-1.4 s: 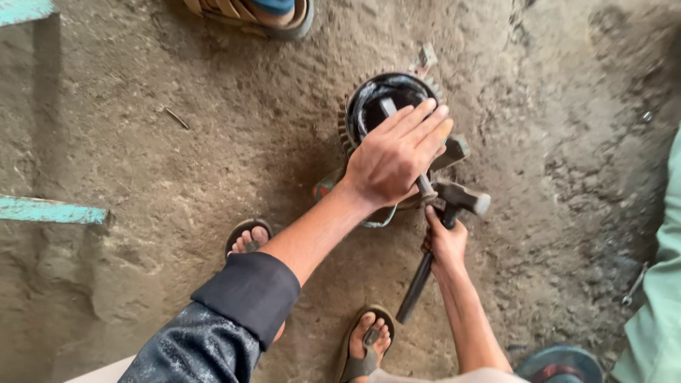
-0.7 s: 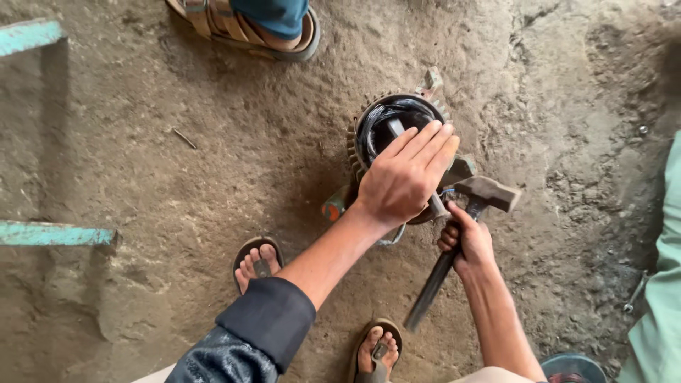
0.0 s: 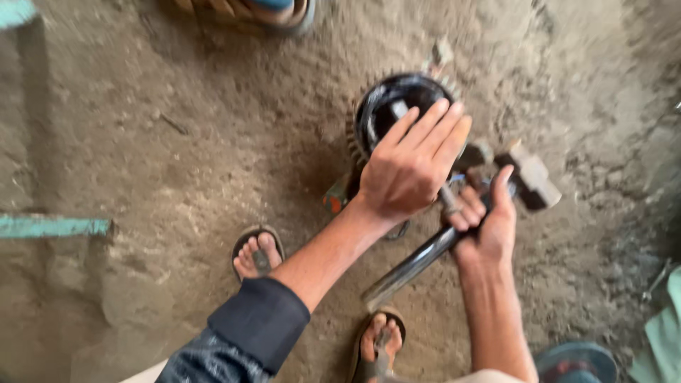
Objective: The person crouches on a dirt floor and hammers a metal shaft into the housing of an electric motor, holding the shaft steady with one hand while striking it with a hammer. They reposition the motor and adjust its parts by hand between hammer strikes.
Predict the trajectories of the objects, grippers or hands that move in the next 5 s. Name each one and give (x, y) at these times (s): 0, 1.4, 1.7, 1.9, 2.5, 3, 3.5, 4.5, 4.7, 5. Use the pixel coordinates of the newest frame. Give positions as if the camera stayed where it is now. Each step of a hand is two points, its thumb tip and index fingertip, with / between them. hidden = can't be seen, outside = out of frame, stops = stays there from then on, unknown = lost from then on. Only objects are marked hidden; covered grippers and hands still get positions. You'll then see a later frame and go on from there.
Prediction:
black-handled sledge hammer: (477, 218) (639, 316) (578, 275) (673, 317) (595, 293) (612, 295) outside (620, 266) (635, 288) (559, 234)
steel chisel shaft: (425, 155) (444, 155) stops
left hand: (448, 152)/(459, 116) (474, 154)/(478, 115) (483, 146)/(485, 102) (475, 152)/(476, 113) (483, 143)/(477, 103) (484, 143)/(477, 103) (479, 144)/(474, 106) (490, 152)/(478, 101) (485, 156)/(472, 107) (492, 155)/(485, 97)
right hand: (511, 171)/(471, 176) (587, 281)/(565, 284) (556, 241)/(564, 237) (668, 317)/(637, 315) (546, 254)/(541, 251) (538, 250)/(537, 249) (668, 297)/(663, 290) (572, 246)/(591, 242) (607, 271)/(597, 270) (530, 222)/(549, 211)

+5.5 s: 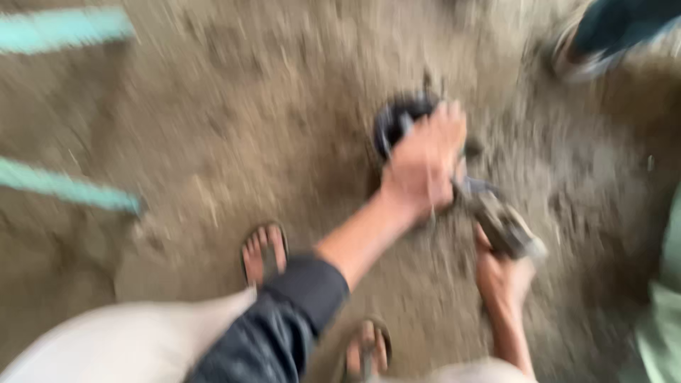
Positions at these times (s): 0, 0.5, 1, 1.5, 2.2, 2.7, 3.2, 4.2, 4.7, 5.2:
black-handled sledge hammer: (502, 234) (496, 234) (612, 288) (643, 298) (581, 265) (486, 289) (471, 311) (452, 321) stops
steel chisel shaft: (431, 157) (436, 155) (436, 154) (434, 156) (442, 157) (438, 155) (439, 160) (441, 171) (437, 163) (452, 178)
left hand: (461, 161)/(463, 115) (459, 163)/(461, 115) (457, 163)/(460, 119) (456, 165)/(458, 120) (451, 177)/(468, 121) (482, 168)/(464, 121) unknown
right hand: (483, 229)/(495, 221) (483, 235)/(492, 224) (580, 266)/(599, 252) outside/(656, 311) (592, 271)/(581, 266) (468, 280)/(471, 296) (452, 300)/(454, 314) (437, 302)/(440, 317) stops

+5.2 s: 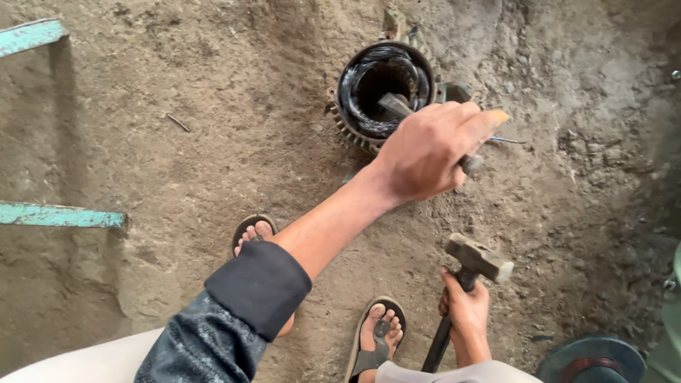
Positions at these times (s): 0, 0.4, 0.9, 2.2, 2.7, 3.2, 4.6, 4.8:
black-handled sledge hammer: (463, 285) (468, 286) (469, 285) (470, 293) (471, 296) (472, 289) hidden (475, 146)
steel chisel shaft: (429, 132) (418, 107) (425, 123) (412, 117) (421, 116) (420, 109) (418, 98) (418, 100)
left hand: (462, 137)/(500, 110) (454, 113)/(486, 80) (460, 123)/(486, 103) (479, 125)/(477, 130) (462, 109)/(494, 97) (456, 119)/(489, 94) (460, 102)/(458, 65) (461, 96)/(457, 63)

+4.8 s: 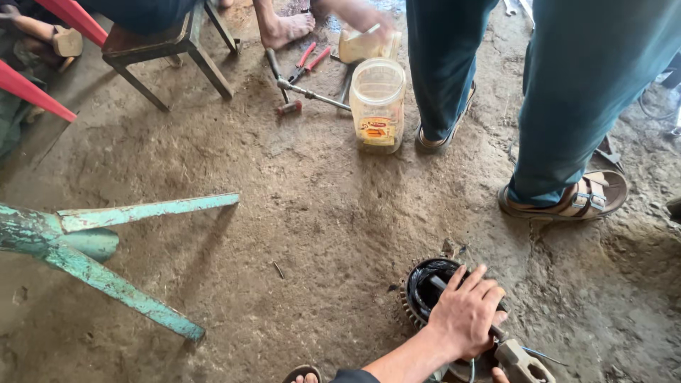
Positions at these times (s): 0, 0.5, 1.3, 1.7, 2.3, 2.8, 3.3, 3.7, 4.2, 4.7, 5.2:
black-handled sledge hammer: (524, 364) (535, 377) outside outside outside outside outside outside outside outside outside
left hand: (504, 316)/(499, 289) (499, 324)/(503, 286) (492, 318)/(510, 276) (488, 319)/(506, 280) (486, 320)/(505, 281) (487, 319)/(505, 283) (491, 318)/(504, 282) (493, 320)/(510, 281) (489, 317)/(505, 281) (495, 315)/(511, 282) (509, 315)/(502, 264)
right hand: (491, 348)/(499, 361) (491, 349)/(499, 358) outside outside outside outside outside outside outside outside outside

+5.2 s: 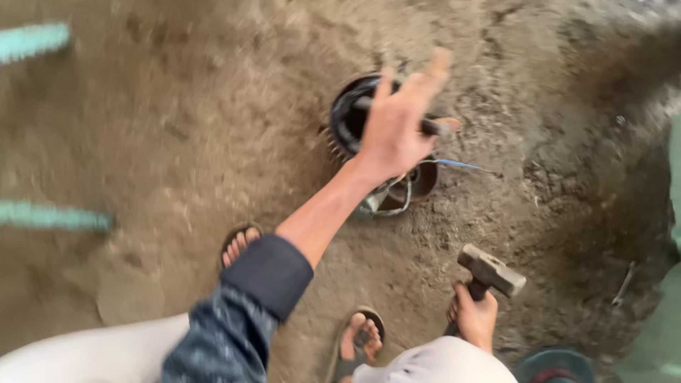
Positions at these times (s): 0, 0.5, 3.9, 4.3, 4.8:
black-handled sledge hammer: (479, 287) (470, 295) hidden (535, 154) (538, 160)
steel chisel shaft: (401, 117) (401, 129) (416, 91) (419, 99) (421, 102)
left hand: (449, 126)/(446, 65) (438, 142)/(453, 103) (450, 102)/(442, 86) (460, 94)/(448, 79) (453, 109)/(457, 82)
right hand: (456, 282)/(459, 292) (444, 290)/(452, 301) unknown

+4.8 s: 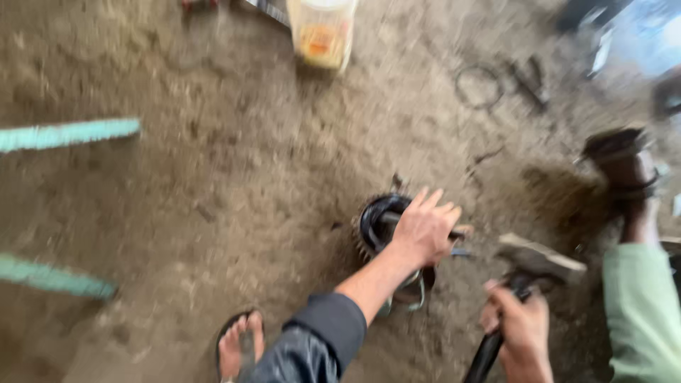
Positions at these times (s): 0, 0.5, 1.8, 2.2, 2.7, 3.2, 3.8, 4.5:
black-handled sledge hammer: (519, 289) (478, 294) (477, 301) (479, 296) (471, 299) (472, 297) outside outside
steel chisel shaft: (424, 227) (421, 230) (416, 232) (415, 232) (412, 232) (412, 230) (416, 261) (390, 256)
left hand: (450, 237)/(452, 216) (449, 245)/(458, 213) (445, 242)/(451, 203) (438, 240)/(450, 204) (436, 245)/(450, 206) (437, 243)/(448, 207) (446, 308)/(460, 299) (391, 301)/(426, 298)
right hand: (486, 281)/(497, 288) (454, 287)/(466, 288) (453, 292)/(462, 292) (459, 295)/(469, 294) (455, 298)/(465, 293) (452, 295)/(462, 297) outside outside

